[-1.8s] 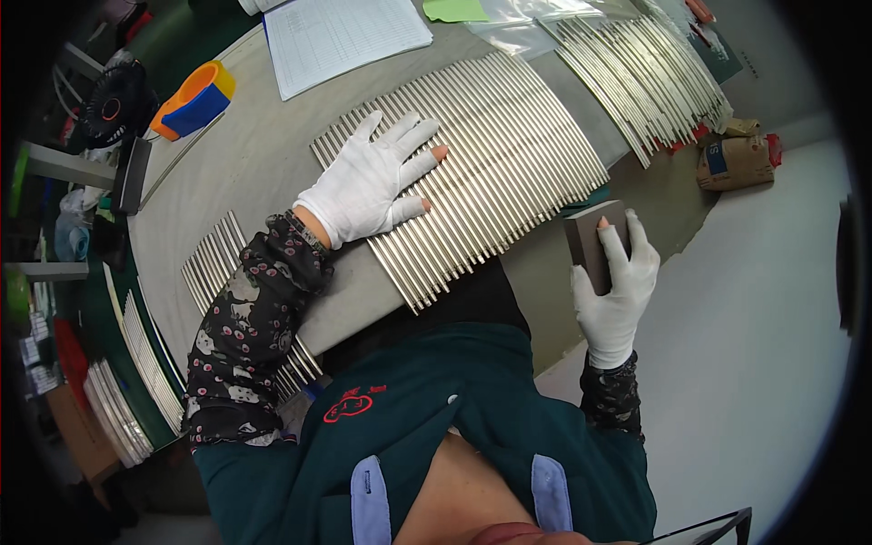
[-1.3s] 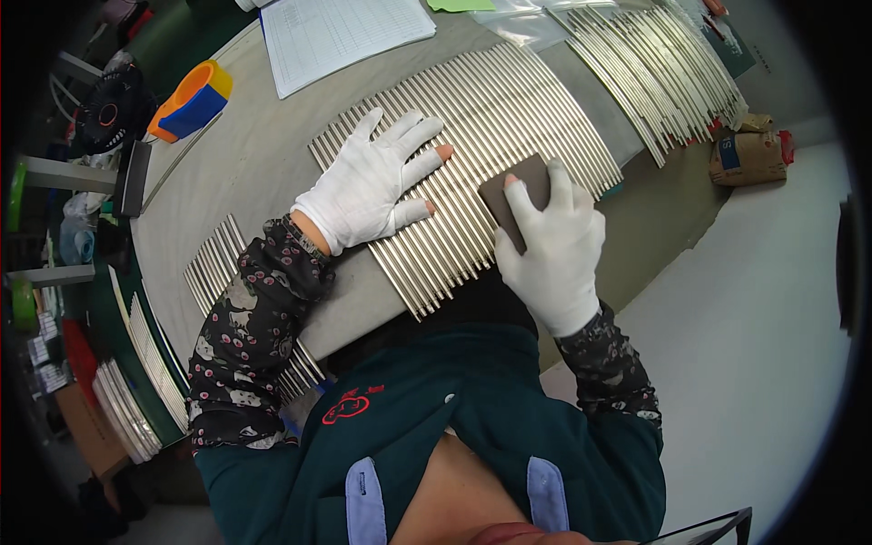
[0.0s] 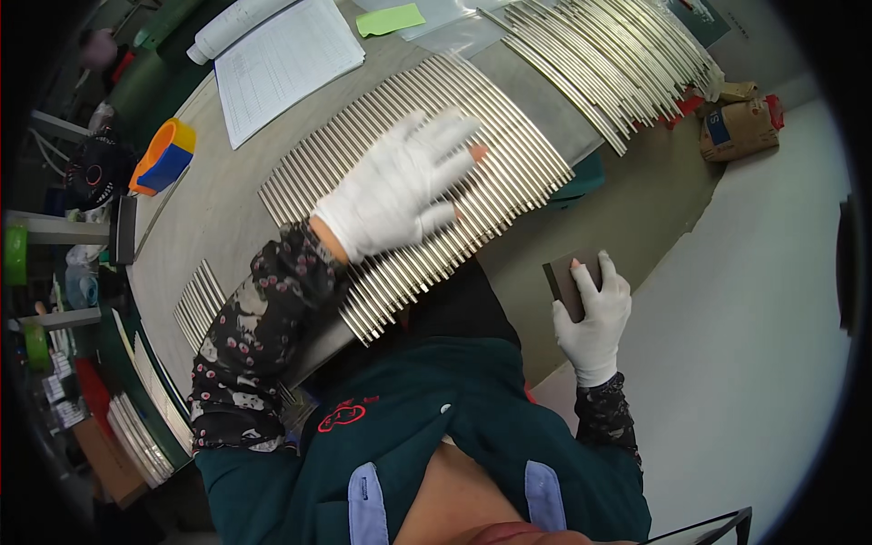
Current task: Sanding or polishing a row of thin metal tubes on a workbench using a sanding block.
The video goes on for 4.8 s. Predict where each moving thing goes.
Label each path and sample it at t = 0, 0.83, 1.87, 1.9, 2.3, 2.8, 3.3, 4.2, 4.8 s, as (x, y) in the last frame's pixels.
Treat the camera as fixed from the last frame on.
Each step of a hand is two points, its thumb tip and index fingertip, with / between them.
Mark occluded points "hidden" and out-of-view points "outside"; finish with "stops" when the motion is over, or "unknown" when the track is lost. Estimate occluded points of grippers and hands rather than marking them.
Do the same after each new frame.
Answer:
dark sanding block: (574, 283) (596, 248) (479, 224) (484, 230) (529, 235) (526, 239) (506, 240) (475, 232) (515, 248)
large row of metal tubes: (416, 188) (376, 184) (381, 199) (386, 202) (385, 198) (370, 208) stops
left hand: (452, 214)/(480, 144) (417, 314)/(448, 260) (387, 210)/(378, 141) (388, 211)/(379, 142) (382, 211)/(377, 139) (357, 229)/(361, 156) (384, 223)/(390, 151) unknown
right hand: (559, 306)/(574, 266) (578, 272)/(599, 232) (475, 252)/(464, 205) (482, 263)/(471, 217) (521, 267)/(521, 217) (516, 270)/(518, 220) (500, 273)/(497, 223) (474, 265)/(465, 220) (508, 283)/(506, 235)

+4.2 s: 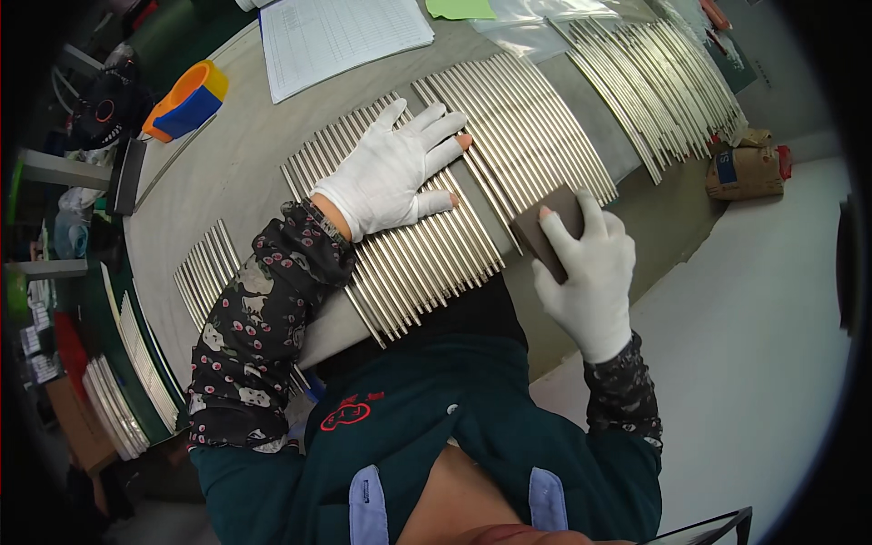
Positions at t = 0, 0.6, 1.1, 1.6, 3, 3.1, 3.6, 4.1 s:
dark sanding block: (552, 230) (588, 252) (521, 183) (565, 241) (580, 287) (563, 284) (549, 276) (522, 198)
right hand: (543, 265)/(546, 216) (572, 287)/(585, 237) (514, 214)/(515, 166) (557, 278)/(557, 224) (568, 311)/(585, 267) (550, 317)/(563, 271) (536, 312)/(545, 262) (513, 230)/(519, 178)

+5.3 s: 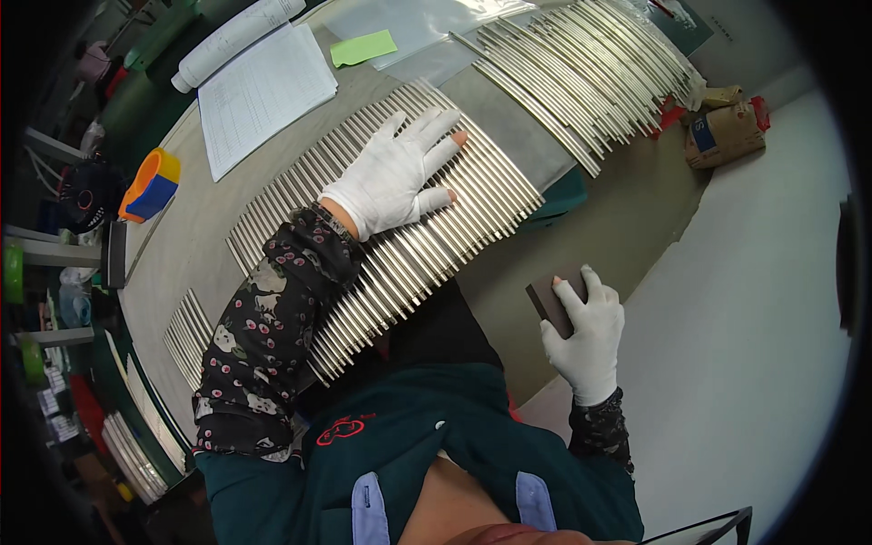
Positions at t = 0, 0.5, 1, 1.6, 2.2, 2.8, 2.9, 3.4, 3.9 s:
dark sanding block: hidden (552, 290) (551, 291) (548, 285) (495, 302) (507, 306) (509, 306) (453, 299) (454, 302)
large row of metal tubes: (386, 218) (410, 209) (386, 204) (364, 223) (364, 235) (316, 269) (309, 267) (293, 282) (293, 282)
small row of metal tubes: (215, 361) (215, 361) (215, 361) (215, 361) (215, 361) (215, 361) (215, 361) (191, 402) (244, 346)
left hand: (456, 199)/(459, 133) (446, 233)/(457, 160) (511, 260)/(535, 219) (431, 289)/(420, 217) (404, 233)/(393, 170) (351, 318)/(330, 247) (382, 323)/(367, 257) (256, 399)/(219, 339) (334, 323)/(305, 250)

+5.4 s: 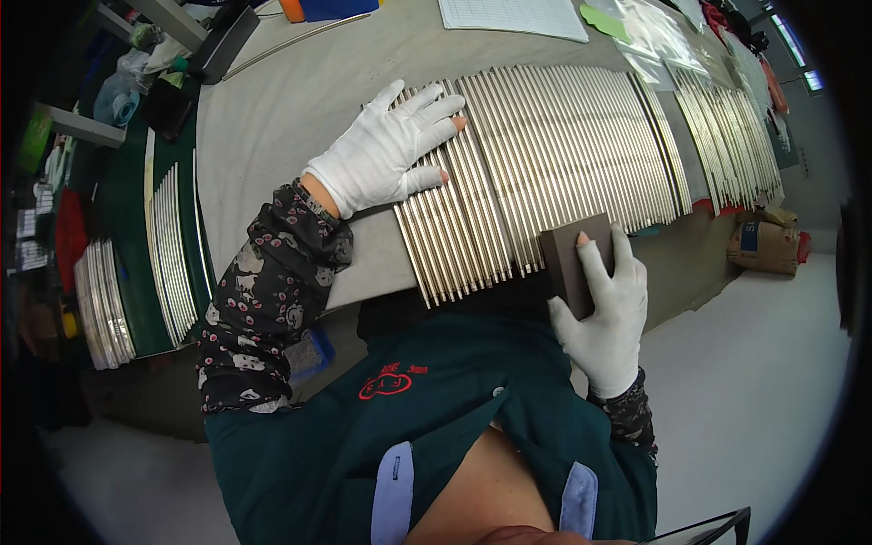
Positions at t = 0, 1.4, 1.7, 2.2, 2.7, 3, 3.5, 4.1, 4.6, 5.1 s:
dark sanding block: (578, 262) (522, 225) (529, 257) (546, 290) (518, 244) (528, 271) (539, 294) (524, 271) (545, 297) (540, 287)
right hand: (559, 303)/(581, 241) (509, 264)/(519, 199) (519, 297)/(527, 237) (533, 336)/(544, 274) (507, 284)/(514, 220) (518, 314)/(524, 255) (528, 339)/(538, 280) (517, 317)/(522, 255) (536, 341)/(543, 284) (528, 331)/(538, 270)

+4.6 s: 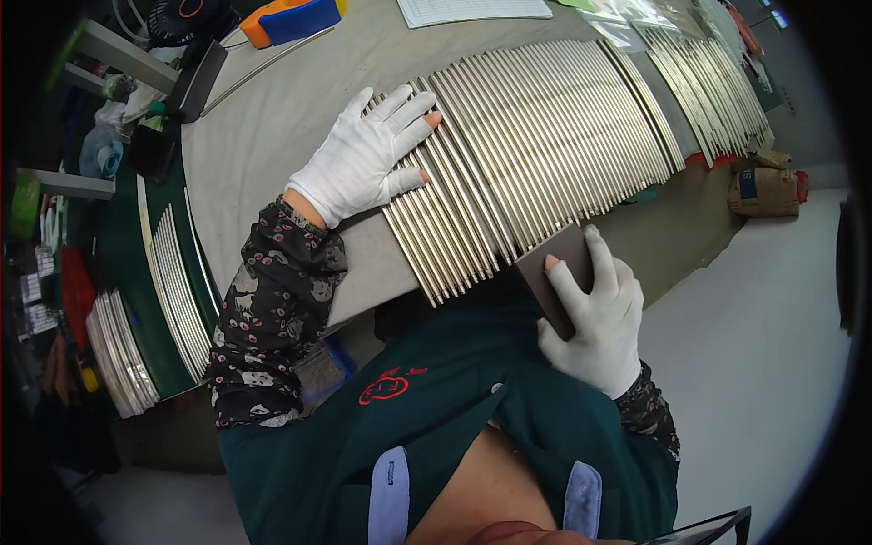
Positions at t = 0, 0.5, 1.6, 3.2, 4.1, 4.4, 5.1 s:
dark sanding block: (555, 277) (548, 268) (560, 276) (545, 267) (525, 255) (522, 266) (494, 218)
right hand: (553, 323)/(550, 264) (543, 313)/(543, 251) (556, 322)/(551, 263) (547, 317)/(541, 252) (530, 298)/(522, 237) (521, 313)/(513, 252) (494, 262)/(489, 198)

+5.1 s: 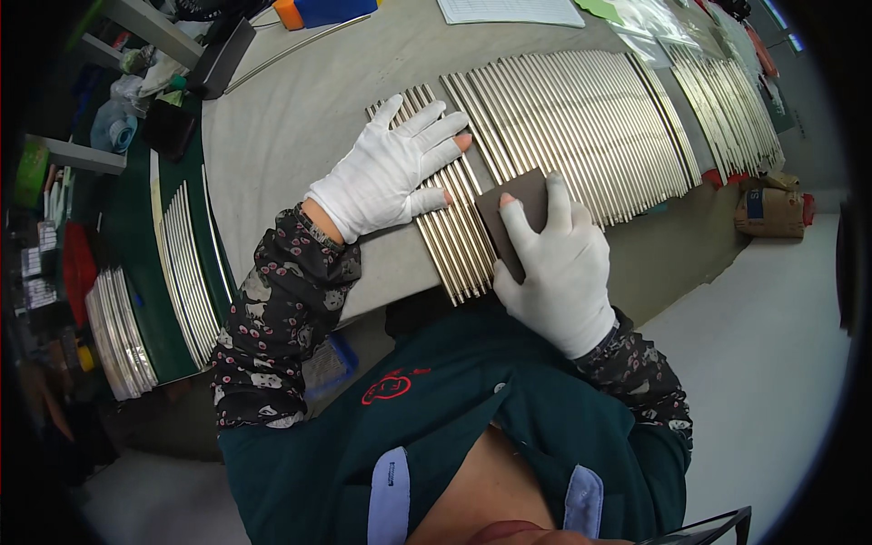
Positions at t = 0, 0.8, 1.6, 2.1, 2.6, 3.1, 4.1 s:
dark sanding block: (515, 221) (514, 233) (530, 269) (497, 208) (530, 245) (508, 216) (527, 272)
left hand: (457, 204)/(468, 136) (443, 208)/(458, 141) (433, 209)/(451, 145) (435, 210)/(449, 143) (437, 188)/(442, 119) unknown
right hand: (512, 265)/(512, 200) (514, 275)/(508, 214) (530, 315)/(525, 255) (496, 250)/(495, 187) (527, 292)/(524, 227) (511, 254)/(504, 191) (528, 316)/(518, 255)

